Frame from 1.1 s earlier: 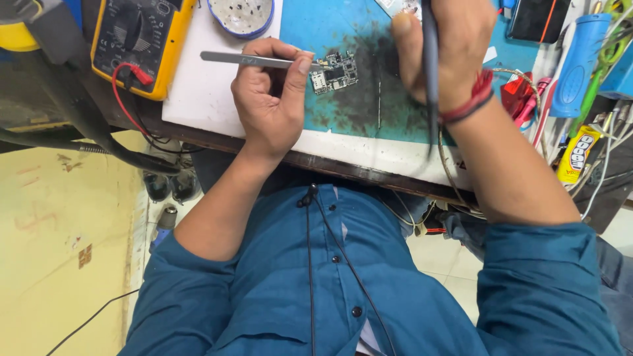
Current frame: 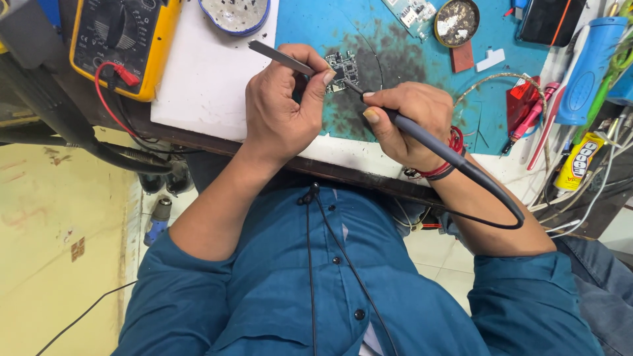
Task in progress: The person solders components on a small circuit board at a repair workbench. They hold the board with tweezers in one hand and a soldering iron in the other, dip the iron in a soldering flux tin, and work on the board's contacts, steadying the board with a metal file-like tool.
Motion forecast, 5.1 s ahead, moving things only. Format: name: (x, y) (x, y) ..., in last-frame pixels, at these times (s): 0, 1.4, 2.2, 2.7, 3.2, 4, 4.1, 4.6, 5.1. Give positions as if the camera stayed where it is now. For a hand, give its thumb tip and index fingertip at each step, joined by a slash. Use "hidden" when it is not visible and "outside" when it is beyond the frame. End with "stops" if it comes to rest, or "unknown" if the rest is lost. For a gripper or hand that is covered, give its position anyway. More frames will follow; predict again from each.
metal tweezers: (289, 61) (262, 16) (261, 48) (260, 68) (253, 93) (280, 64) stops
soldering iron: (401, 121) (402, 114) (401, 100) (376, 96) (360, 96) (404, 116) stops
left hand: (329, 69)/(320, 68) (299, 23)/(309, 4) unknown
right hand: (364, 110)/(375, 101) (365, 100)/(373, 84) (371, 90)/(386, 68) (351, 94)/(357, 63) (350, 89)/(339, 57) (376, 99)/(381, 101) (372, 99)/(378, 99) stops

